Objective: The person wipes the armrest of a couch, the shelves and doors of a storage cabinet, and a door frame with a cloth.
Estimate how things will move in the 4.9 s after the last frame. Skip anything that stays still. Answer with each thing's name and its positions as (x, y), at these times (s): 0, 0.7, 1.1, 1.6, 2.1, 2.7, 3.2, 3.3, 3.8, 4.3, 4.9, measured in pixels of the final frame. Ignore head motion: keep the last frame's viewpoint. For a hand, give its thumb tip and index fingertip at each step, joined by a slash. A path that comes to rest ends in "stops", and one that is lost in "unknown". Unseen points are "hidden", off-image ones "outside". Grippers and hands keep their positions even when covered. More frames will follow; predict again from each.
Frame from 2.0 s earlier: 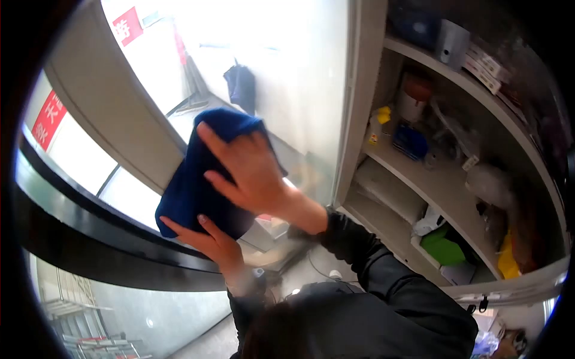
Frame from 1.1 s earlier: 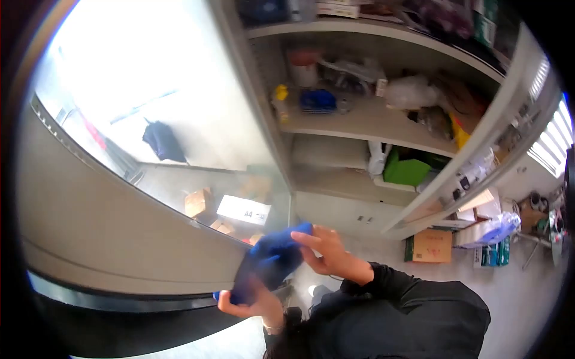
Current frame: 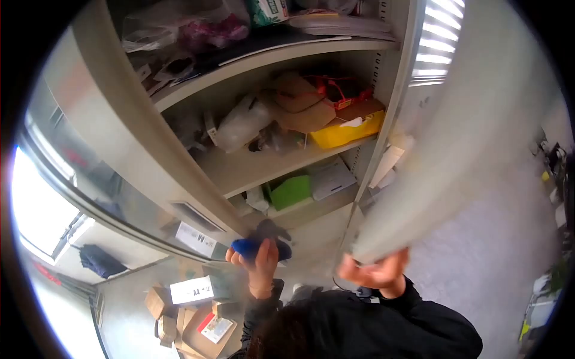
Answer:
blue cloth: (261, 248) (369, 221) (430, 225) (441, 192) (496, 130) (460, 126) (478, 87) (485, 92) (490, 41) (518, 112) (491, 54)
gray glass-paneled cabinet door without lock: (94, 157) (160, 182) stops
gray glass-paneled cabinet door with lock: (431, 117) (494, 126) (508, 123) (512, 98) (512, 98) (512, 98) (512, 98) (512, 98) (499, 76) (500, 74) (508, 90)
left hand: (264, 237)/(265, 242) (367, 214)/(372, 219) (429, 214)/(437, 221) (464, 192)/(456, 189) (469, 118)/(460, 87) (447, 131)/(447, 105) (475, 95)/(476, 64) (474, 91)/(478, 62) (485, 33)/(493, 9) (512, 97)/(531, 86) (487, 38)/(494, 20)
right hand: (349, 255)/(384, 222) (515, 229)/(506, 230) (521, 226)/(520, 211) (438, 231)/(453, 222) (522, 163)/(538, 161) (464, 138)/(485, 127) (510, 91)/(525, 81) (531, 106)/(544, 106) (535, 111)/(522, 111) (536, 116)/(524, 118) (542, 123)/(530, 126)

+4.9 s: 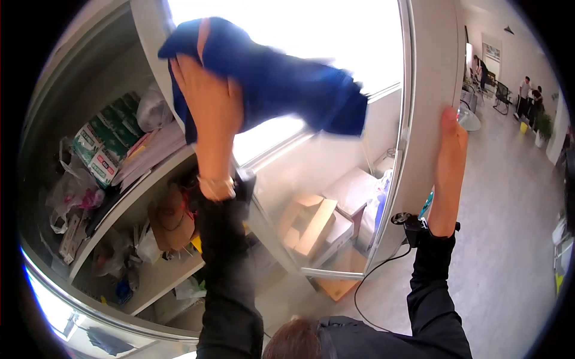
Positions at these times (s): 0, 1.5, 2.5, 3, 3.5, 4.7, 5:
blue cloth: (261, 83) (325, 246) outside outside (198, 344) (181, 318) (179, 313)
gray glass-paneled cabinet door without lock: (94, 332) (94, 332) (94, 332) hidden (68, 310) (72, 277) (74, 274)
gray glass-paneled cabinet door with lock: (310, 117) (328, 172) (278, 227) (169, 297) (114, 230) (145, 210) (150, 207)
left hand: (245, 64)/(222, 31) (329, 239)/(319, 228) outside outside (194, 340)/(167, 328) (184, 315)/(170, 295) (181, 307)/(170, 290)
right hand: (445, 106)/(426, 126) (457, 121)/(447, 109) (388, 346)/(409, 275) outside/(137, 334) (119, 322)/(96, 297) unknown

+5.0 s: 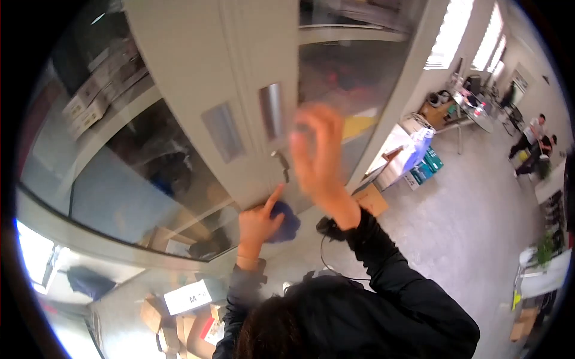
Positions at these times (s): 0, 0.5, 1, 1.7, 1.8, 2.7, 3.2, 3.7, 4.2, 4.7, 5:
blue cloth: (281, 223) (283, 224) (282, 226) (281, 245) (279, 240) (272, 196) (352, 180) (416, 72) (377, 206) (408, 154) (427, 144)
gray glass-paneled cabinet door without lock: (108, 139) (128, 141) stops
left hand: (279, 214)/(280, 186) (278, 214)/(279, 187) (279, 215)/(278, 187) (277, 241)/(257, 215) (267, 237)/(250, 218) (261, 210)/(259, 205) (341, 197)/(336, 190) (408, 90)/(415, 75) (374, 195)/(368, 188) (413, 151)/(404, 142) (430, 141)/(423, 131)
right hand: (290, 133)/(296, 111) (277, 154)/(289, 166) (276, 156)/(286, 173) (297, 242)/(295, 232) (288, 248)/(286, 240) (290, 199)/(299, 186) (369, 181)/(375, 170) (422, 85)/(432, 73) (382, 204)/(380, 197) (413, 160)/(394, 158) (423, 142)/(420, 140)

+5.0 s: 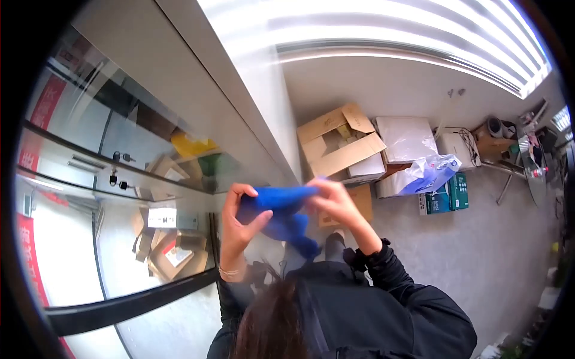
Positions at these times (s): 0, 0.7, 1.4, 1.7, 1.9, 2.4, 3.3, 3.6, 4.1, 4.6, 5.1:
blue cloth: (280, 211) (109, 45) (164, 63) hidden (127, 41) (175, 89) (243, 143) (245, 120) (261, 159) (257, 138) (273, 178)

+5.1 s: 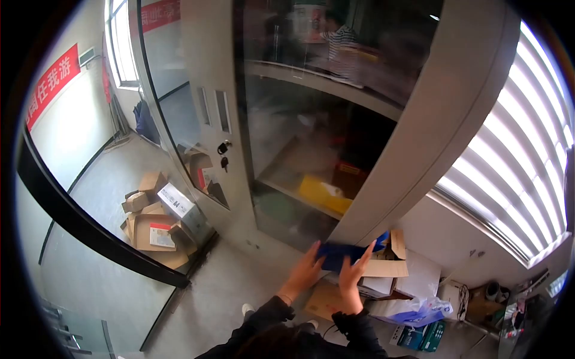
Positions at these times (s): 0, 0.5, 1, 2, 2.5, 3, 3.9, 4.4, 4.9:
blue cloth: (346, 254) (277, 232) (222, 197) (180, 137) (146, 82) (173, 142) (246, 223) (240, 252) (183, 290)
left hand: (319, 264)/(323, 254) (245, 245)/(250, 226) (194, 199)/(193, 193) (185, 140)/(179, 128) (149, 64)/(146, 54) (180, 147)/(172, 140) (247, 233)/(252, 237) (236, 251)/(238, 254) (187, 297)/(180, 291)
right hand: (347, 256)/(373, 242) (287, 222)/(308, 208) (230, 200)/(236, 185) (178, 141)/(184, 134) (147, 58)/(141, 44) (163, 147)/(163, 139) (243, 232)/(240, 227) (246, 258)/(246, 249) (185, 277)/(186, 273)

